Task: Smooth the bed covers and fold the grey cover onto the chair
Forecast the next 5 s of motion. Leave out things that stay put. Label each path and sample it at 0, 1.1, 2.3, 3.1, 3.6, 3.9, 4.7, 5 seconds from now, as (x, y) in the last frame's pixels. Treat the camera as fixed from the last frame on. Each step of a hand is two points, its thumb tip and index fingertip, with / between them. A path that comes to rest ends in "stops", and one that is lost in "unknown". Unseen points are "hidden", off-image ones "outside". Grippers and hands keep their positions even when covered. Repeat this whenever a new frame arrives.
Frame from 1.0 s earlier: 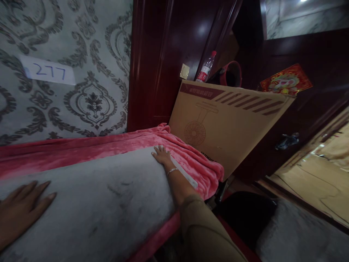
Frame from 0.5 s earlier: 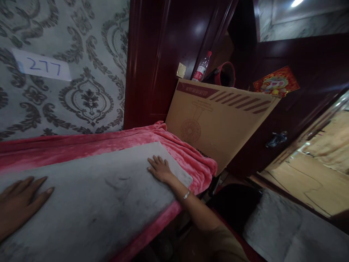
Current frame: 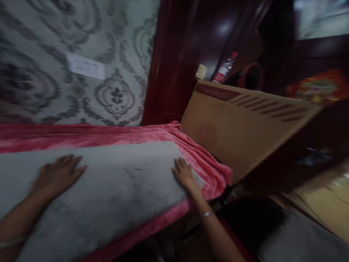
right hand: (174, 169)/(175, 160) (158, 171)/(157, 163) (128, 156)/(128, 148) (132, 153)/(133, 144) (164, 147)/(167, 144) (163, 147)/(166, 144) unknown

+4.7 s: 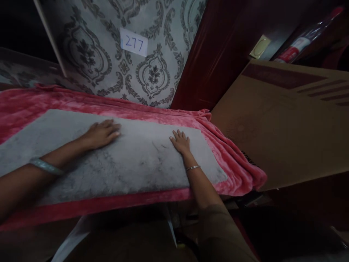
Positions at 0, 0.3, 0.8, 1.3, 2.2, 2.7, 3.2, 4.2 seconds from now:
left hand: (118, 132)/(119, 127) (125, 157)/(130, 144) (114, 187)/(126, 166) (110, 202)/(122, 178) (54, 188)/(46, 163) (52, 188)/(37, 161) (50, 186)/(46, 161) (92, 134)/(87, 126)

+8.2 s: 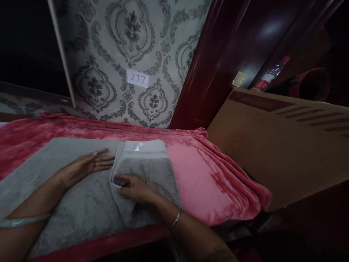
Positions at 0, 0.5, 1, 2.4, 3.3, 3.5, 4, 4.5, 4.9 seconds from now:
grey plush cover: (115, 185) (102, 188) (99, 187) (93, 190) (90, 188) (90, 188) (93, 192) (119, 187) (128, 183)
left hand: (100, 151)/(109, 150) (110, 156)/(112, 152) unknown

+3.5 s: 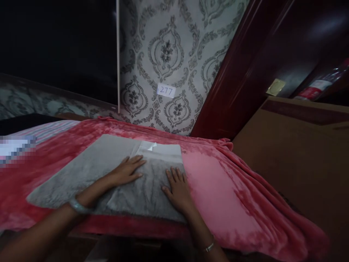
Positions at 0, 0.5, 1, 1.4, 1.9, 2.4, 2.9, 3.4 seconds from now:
grey plush cover: (123, 175) (124, 178) (145, 176) (151, 176) (149, 174) (148, 173) (149, 174) (154, 176)
left hand: (141, 174)/(144, 161) (72, 164)/(68, 166) (147, 161)/(146, 155) (150, 188)/(156, 173) (154, 187)/(162, 175) (158, 201)/(169, 190) (158, 206)/(162, 207) (136, 195)/(142, 176)
right hand: (163, 187)/(166, 171) (163, 187)/(166, 172) (163, 187)/(166, 171) (164, 186)/(166, 170) (156, 158)/(162, 149) (158, 162)/(161, 150) (160, 163)/(161, 152) (144, 198)/(150, 173)

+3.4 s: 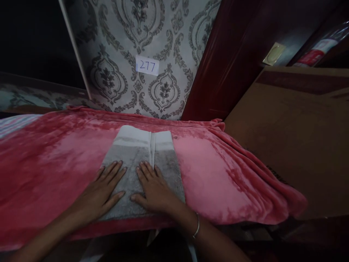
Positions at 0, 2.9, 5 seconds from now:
grey plush cover: (140, 171) (136, 174) (203, 175)
left hand: (121, 195)/(127, 172) (95, 191)/(115, 180) unknown
right hand: (129, 198)/(136, 169) (176, 186)/(173, 167) (218, 185)/(211, 174)

